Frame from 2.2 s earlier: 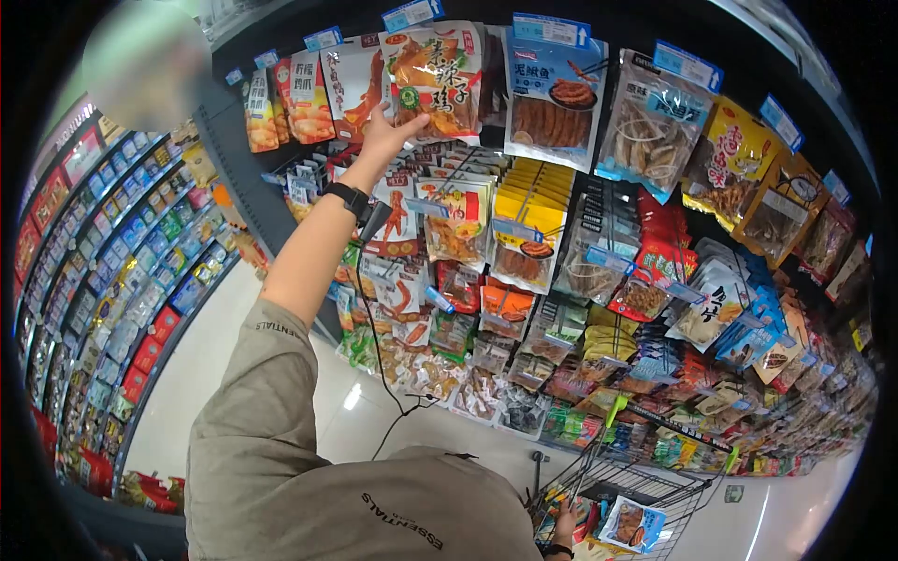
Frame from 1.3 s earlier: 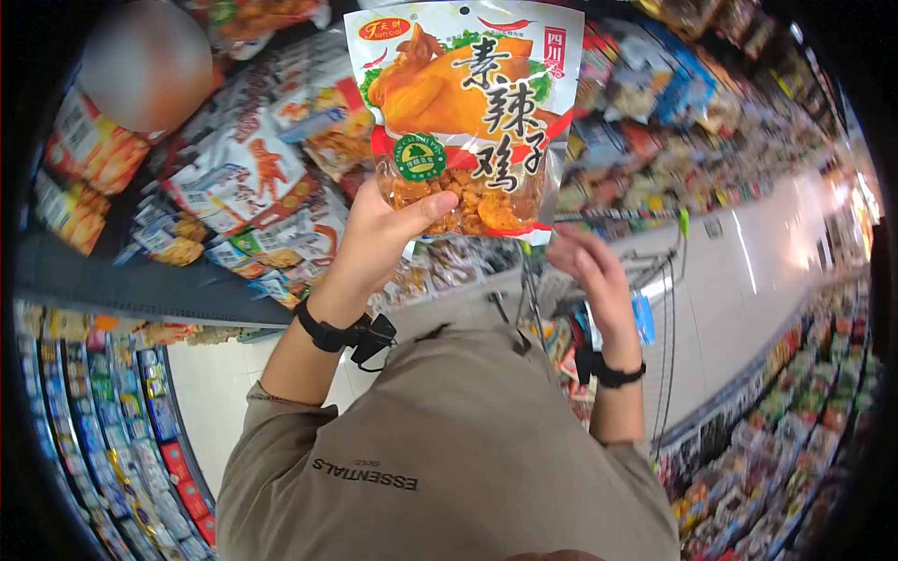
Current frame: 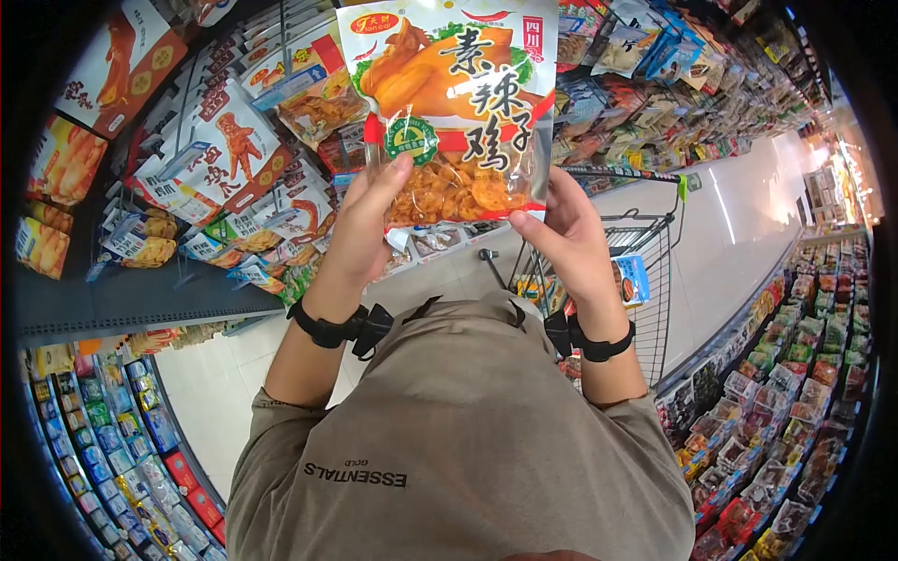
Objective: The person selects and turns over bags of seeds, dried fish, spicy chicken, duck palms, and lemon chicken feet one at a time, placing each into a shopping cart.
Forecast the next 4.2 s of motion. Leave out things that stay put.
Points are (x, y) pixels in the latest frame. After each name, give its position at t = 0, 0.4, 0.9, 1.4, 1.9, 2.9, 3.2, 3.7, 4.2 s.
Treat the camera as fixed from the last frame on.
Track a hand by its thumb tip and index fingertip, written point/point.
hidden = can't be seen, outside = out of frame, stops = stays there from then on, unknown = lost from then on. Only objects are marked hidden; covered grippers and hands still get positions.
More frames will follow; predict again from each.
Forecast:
spicy chicken snack bag: (452, 109) (438, 103) (429, 86) (451, 92) (420, 101) (602, 188) (644, 220) (630, 240) (639, 292)
left hand: (400, 158)/(418, 144) (393, 151)/(407, 134) (398, 134)/(405, 122) (421, 129)/(427, 113) (385, 138)/(409, 129) (585, 237)/(572, 211) (643, 308)/(635, 264) (616, 284)/(608, 261) (580, 303)/(565, 278)
right hand: (514, 217)/(524, 163) (502, 210)/(515, 152) (499, 181)/(524, 135) (523, 215)/(501, 200) (547, 242)/(525, 241) (628, 298)/(633, 262) (648, 292)/(642, 258) (653, 282)/(640, 261) (645, 309)/(643, 299)

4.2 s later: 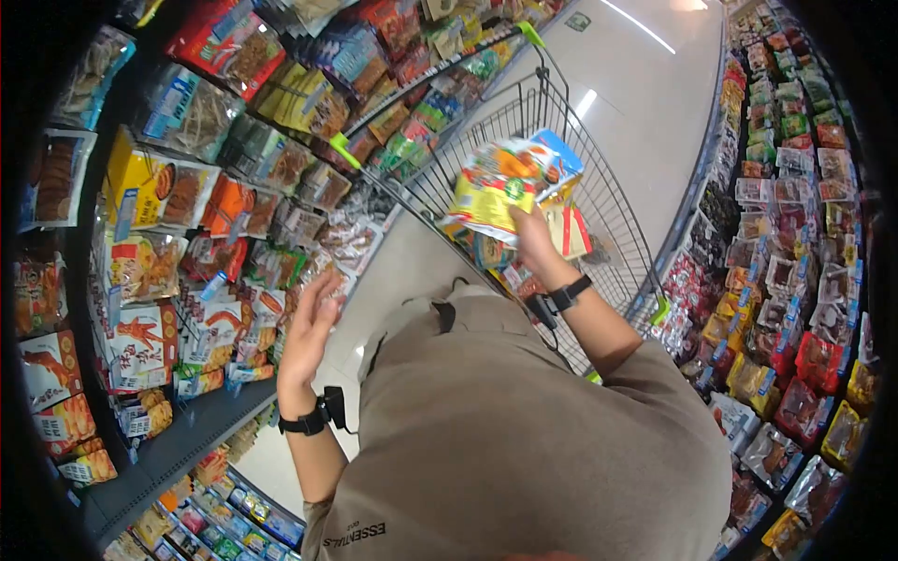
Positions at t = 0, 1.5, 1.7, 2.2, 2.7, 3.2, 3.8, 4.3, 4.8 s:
spicy chicken snack bag: (498, 189) (534, 164) stops
spicy chicken snack bag: (39, 292) hidden hidden (36, 318) (105, 258) (349, 155) (323, 205) (319, 184) (317, 191)
left hand: (330, 298)/(326, 274) (35, 349)/(41, 316) (38, 341)/(47, 322) (45, 343)/(44, 324) (125, 329)/(123, 305) (362, 285)/(334, 257) (335, 255)/(321, 229) (323, 244)/(307, 216) (315, 243)/(308, 216)
right hand: (510, 205)/(508, 194) (476, 212)/(476, 192) (463, 211)/(462, 193) (409, 223)/(404, 207) (374, 263)/(367, 257) (351, 275)/(343, 201) (377, 239)/(367, 197) (367, 239)/(364, 195) (359, 235)/(359, 199)

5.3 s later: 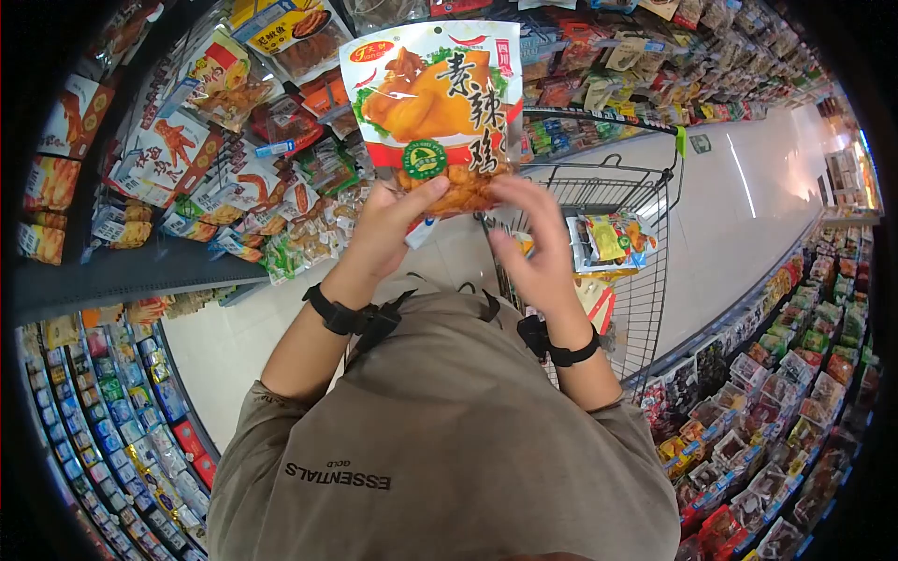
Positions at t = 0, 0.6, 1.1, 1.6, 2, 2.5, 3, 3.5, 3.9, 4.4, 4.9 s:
spicy chicken snack bag: (438, 123) (501, 188) (657, 235) (613, 238) stops
spicy chicken snack bag: hidden hidden hidden hidden hidden hidden (136, 43) (451, 89) (527, 113) (530, 126) (533, 157)
left hand: (443, 182)/(448, 158) (472, 220)/(476, 202) (412, 199)/(420, 188) (227, 145)/(237, 134) (112, 54)/(136, 57) unknown
right hand: (490, 243)/(498, 186) (520, 232)/(513, 207) (649, 256)/(641, 243) (618, 245)/(617, 243) (635, 234)/(647, 232) (636, 230)/(651, 219) (590, 190)/(601, 167) (484, 218)/(480, 140) (540, 163)/(513, 150) (541, 160)/(508, 151) (548, 211)/(522, 189)

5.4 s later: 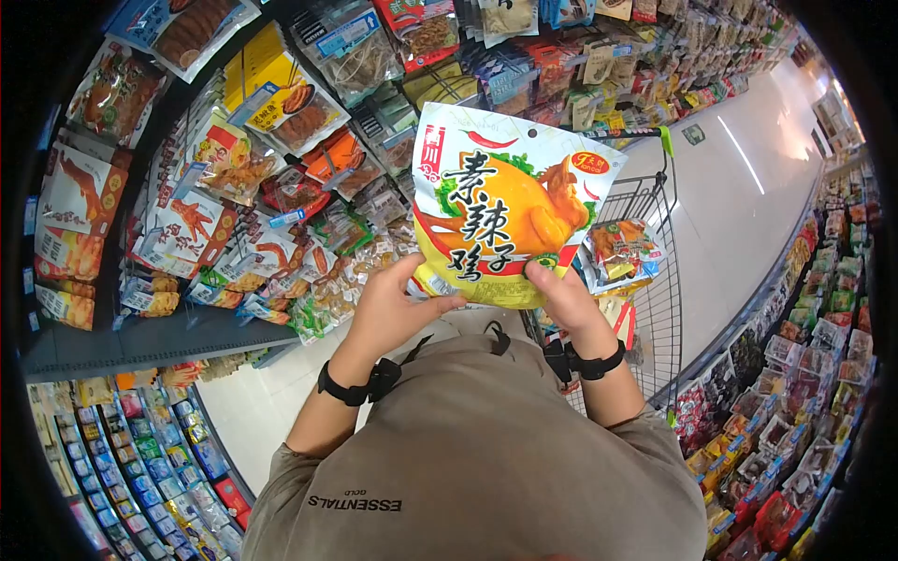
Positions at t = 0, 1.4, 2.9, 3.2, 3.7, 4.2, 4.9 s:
spicy chicken snack bag: (505, 208) (530, 228) (333, 288) stops
white and red duck palm bag: (81, 189) (81, 189) (81, 189) (79, 186) (73, 208) (131, 231) (170, 268)
left hand: (460, 299)/(446, 259) (450, 255)/(448, 236) (106, 244)/(100, 241) (93, 217)/(85, 219) (82, 233)/(81, 221) (158, 279)/(155, 255) (189, 312)/(193, 291)
right hand: (528, 263)/(510, 242) (559, 272)/(553, 255) (505, 278)/(518, 275) (472, 277)/(485, 283) (412, 306)/(431, 306) (194, 314)/(198, 262) (204, 295)/(224, 261)

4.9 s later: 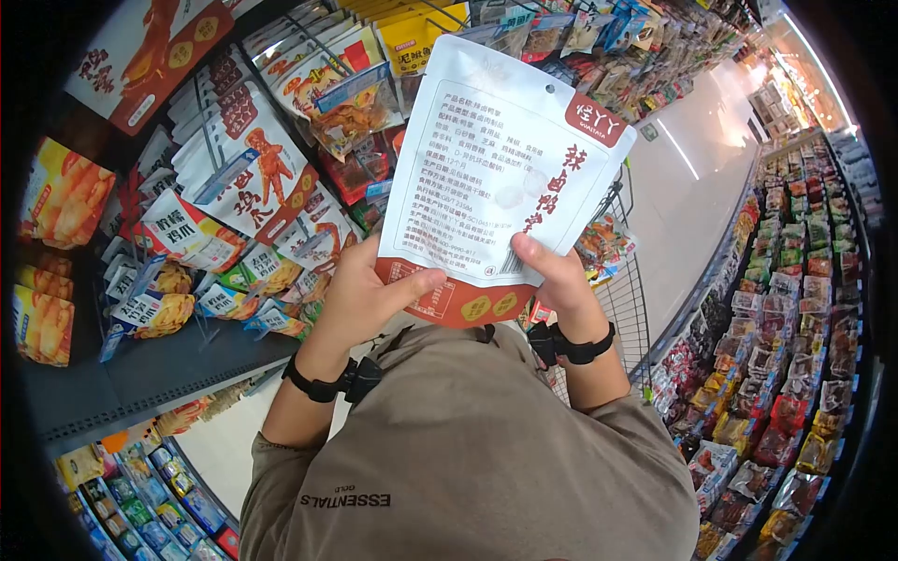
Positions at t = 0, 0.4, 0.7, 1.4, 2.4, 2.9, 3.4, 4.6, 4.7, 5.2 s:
white and red duck palm bag: (498, 182) (492, 187) (484, 189) (535, 199) (607, 235) (601, 234) (589, 243) stops
red lemon chicken feet bag: (63, 194) (63, 194) (63, 194) (63, 194) (63, 194) (63, 194) hidden hidden (48, 250) (372, 196)
left hand: (440, 277)/(437, 244) (429, 272)/(426, 242) (419, 254)/(385, 199) (469, 261)/(456, 192) (324, 242)/(332, 229) (249, 245)/(245, 219) unknown
right hand: (520, 239)/(499, 200) (504, 238)/(486, 207) (493, 233)/(478, 223) (521, 226)/(504, 218) (610, 243)/(605, 241) (592, 244)/(602, 229) (503, 269)/(509, 247) (499, 273)/(494, 255) (492, 271)/(488, 252) (388, 265)/(380, 228)

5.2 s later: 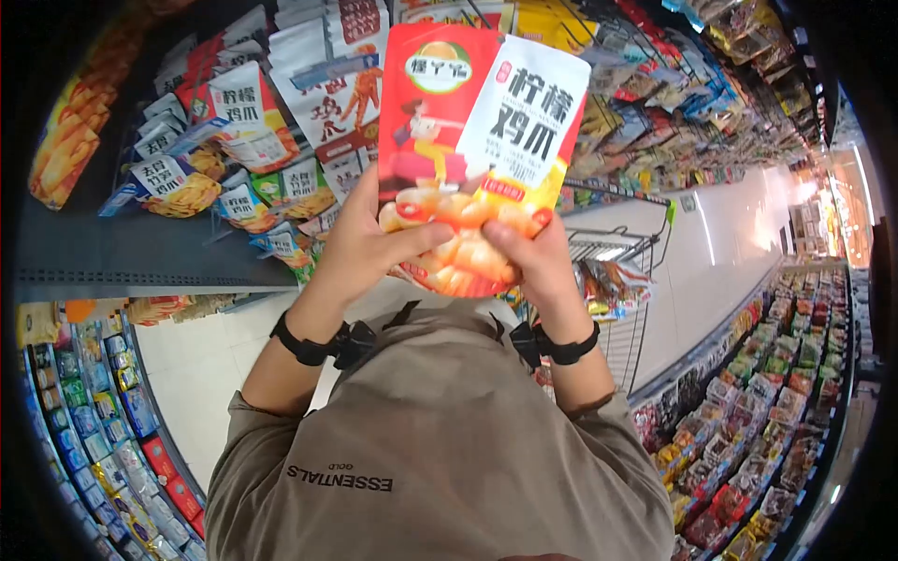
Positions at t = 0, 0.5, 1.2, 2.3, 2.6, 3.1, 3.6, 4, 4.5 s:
red lemon chicken feet bag: (477, 157) (475, 163) (455, 158) (464, 172) (488, 182) (525, 191) (594, 249) (601, 282) (548, 270)
left hand: (448, 227)/(427, 168) (451, 225)/(423, 175) (422, 196)/(421, 170) (433, 220)/(429, 191) (459, 224)/(454, 198) (499, 244)/(491, 208) (574, 295)/(567, 262) (580, 295)/(571, 284) (577, 299)/(591, 329)
right hand: (489, 228)/(485, 190) (483, 212)/(483, 186) (474, 207)/(489, 165) (493, 185)/(483, 176) (522, 201)/(507, 190) (554, 240)/(548, 219) (619, 302)/(611, 284) (624, 348)/(616, 324) (620, 386)/(606, 356)

